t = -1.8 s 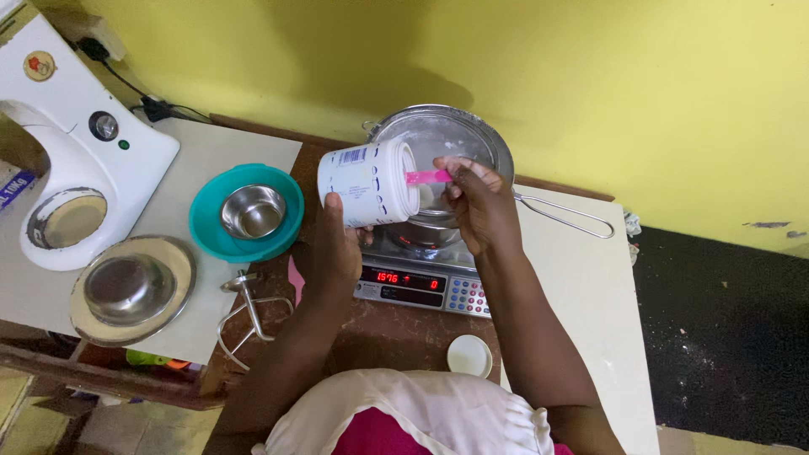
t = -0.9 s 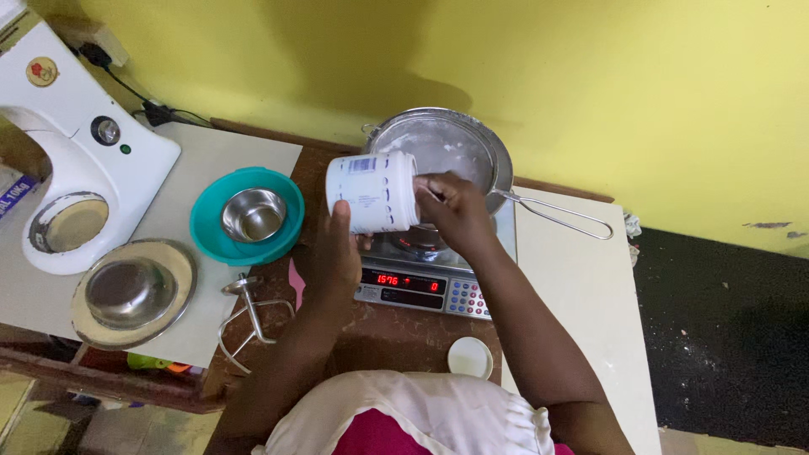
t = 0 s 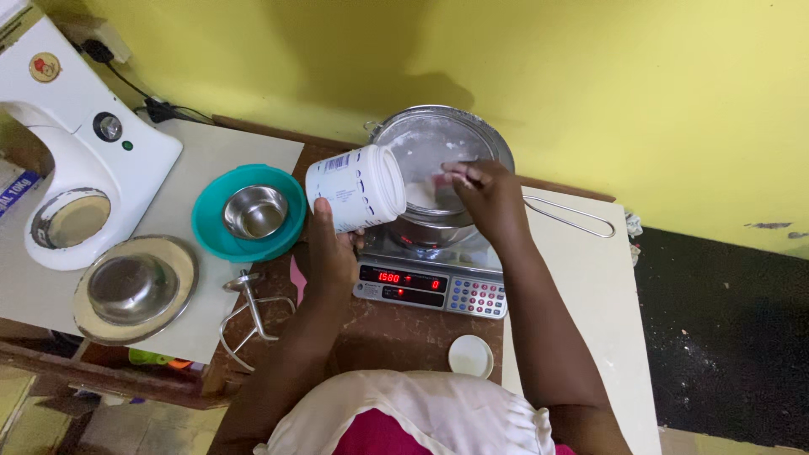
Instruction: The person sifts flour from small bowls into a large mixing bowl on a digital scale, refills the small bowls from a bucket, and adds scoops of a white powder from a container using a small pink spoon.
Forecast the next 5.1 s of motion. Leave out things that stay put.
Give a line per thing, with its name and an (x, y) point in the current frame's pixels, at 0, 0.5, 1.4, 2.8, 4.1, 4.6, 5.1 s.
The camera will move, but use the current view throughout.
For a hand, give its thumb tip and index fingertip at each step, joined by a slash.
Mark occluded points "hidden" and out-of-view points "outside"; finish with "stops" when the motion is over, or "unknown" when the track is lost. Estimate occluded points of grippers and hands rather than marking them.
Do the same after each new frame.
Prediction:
white plastic powder container: (355, 187) (378, 192) (349, 183) (351, 183) (354, 184) (381, 193) (366, 187)
small pink measuring spoon: (439, 181) (439, 180) (441, 180) (448, 156) (443, 167) (439, 172) (434, 179)
left hand: (317, 202)/(343, 195) (348, 197)/(362, 189) (310, 197)/(333, 193) (313, 194)/(334, 191) (312, 204)/(338, 194) (343, 201)/(368, 195) (323, 198)/(355, 192)
right hand: (454, 171)/(453, 162) (415, 189)/(407, 185) (457, 171)/(453, 161) (453, 165)/(451, 160) (459, 170)/(454, 162) (424, 189)/(412, 183) (457, 165)/(446, 161)

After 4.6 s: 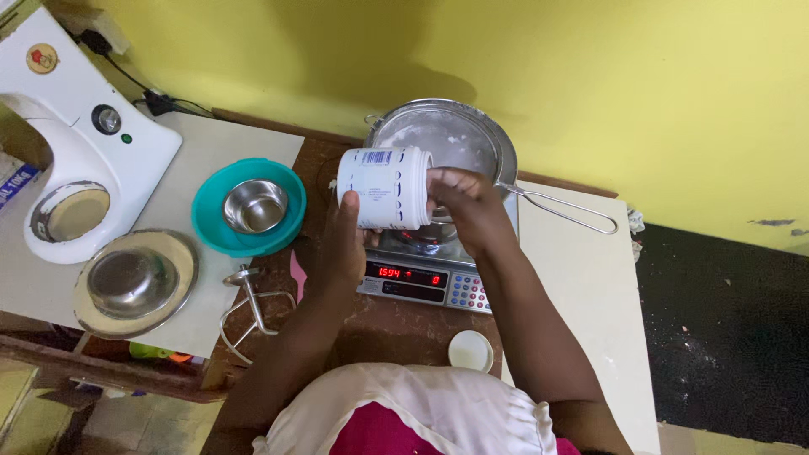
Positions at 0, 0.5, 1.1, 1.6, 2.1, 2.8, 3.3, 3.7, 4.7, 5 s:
white plastic powder container: (383, 188) (369, 182) (348, 180) (346, 183) (374, 189) (366, 186) (364, 187) (348, 190) (394, 320) (416, 327)
small pink measuring spoon: (442, 167) (437, 174) (454, 158) (450, 135) (419, 192) (429, 172) (420, 182) (448, 160) (403, 306) (429, 317)
white round container lid: (470, 351) (470, 351) (470, 351) (470, 351) (470, 351) (470, 351) (470, 351) (470, 351) (470, 351) (483, 309)
left hand: (345, 195)/(371, 190) (325, 193)/(357, 186) (306, 198)/(336, 189) (299, 201)/(334, 191) (337, 197)/(361, 196) (322, 199)/(351, 189) (319, 200)/(350, 189) (298, 204)/(335, 196) (355, 301)/(400, 329) (376, 310)/(418, 334)
right hand: (427, 184)/(415, 178) (461, 160)/(450, 156) (467, 155)/(467, 145) (452, 163)/(448, 159) (424, 182)/(414, 174) (466, 163)/(457, 154) (450, 170)/(442, 160) (475, 160)/(471, 150) (481, 335)/(491, 332) (490, 322)/(504, 319)

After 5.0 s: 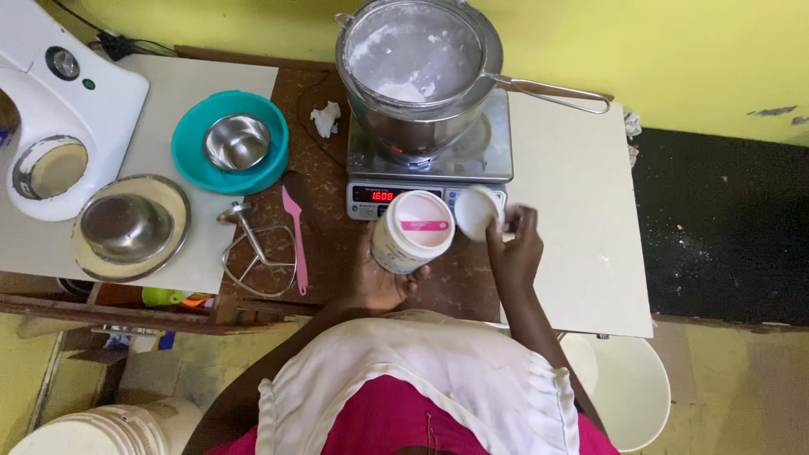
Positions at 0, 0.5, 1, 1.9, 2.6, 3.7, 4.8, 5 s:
white plastic powder container: (411, 234) (403, 253) (406, 223) outside outside hidden hidden hidden
white round container lid: (477, 214) (412, 244) (435, 206) hidden hidden hidden hidden hidden
metal sieve with wire handle: (413, 53) (413, 53) (413, 53) (413, 53) (413, 53) (415, 43) (441, 7) (432, 2)
left hand: (370, 224)/(414, 243) (390, 219)/(418, 261) (421, 260)/(379, 195) outside outside (385, 134)/(353, 97) outside outside
right hand: (484, 227)/(499, 222) (404, 290)/(390, 234) (431, 195)/(422, 155) (465, 152)/(460, 138) (520, 87)/(518, 79) (481, 45)/(491, 30) (500, 28)/(510, 10) (503, 20)/(516, 2)

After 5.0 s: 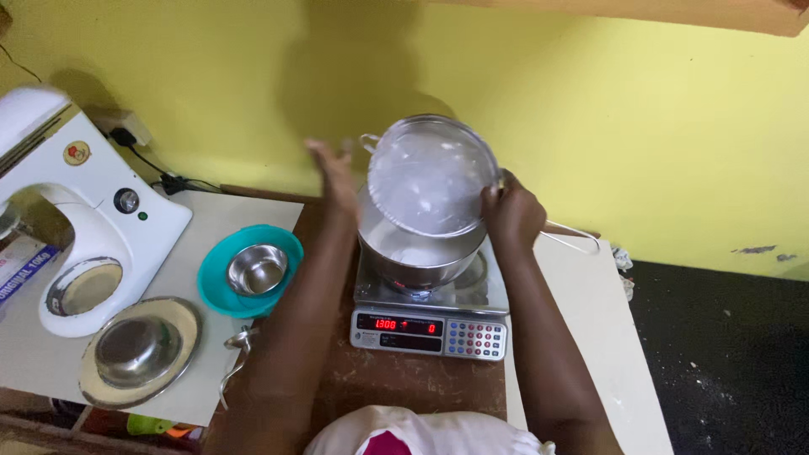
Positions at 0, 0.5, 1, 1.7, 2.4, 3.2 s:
metal sieve with wire handle: (434, 176) (420, 179) (420, 185) (430, 172) (497, 260) outside
left hand: (316, 147)/(340, 137) (314, 160)/(315, 141) (365, 161)/(337, 143) (340, 142)/(354, 127) (397, 232)/(413, 179) (498, 351)/(494, 326)
right hand: (491, 190)/(501, 176) (491, 189)/(498, 175) (488, 195)/(495, 189) (494, 192)/(508, 168) (550, 320)/(560, 297) outside

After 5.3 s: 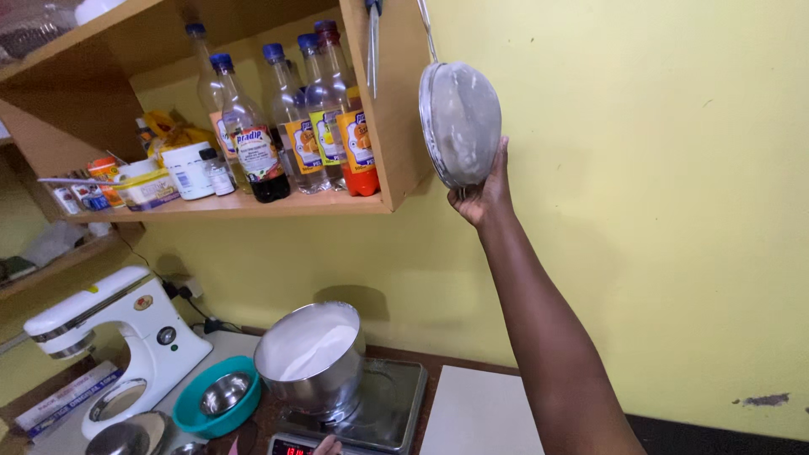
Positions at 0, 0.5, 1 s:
metal sieve with wire handle: (460, 125) (439, 139) (439, 139)
right hand: (511, 133)/(463, 156) (496, 159)/(458, 178) (527, 421)/(484, 421)

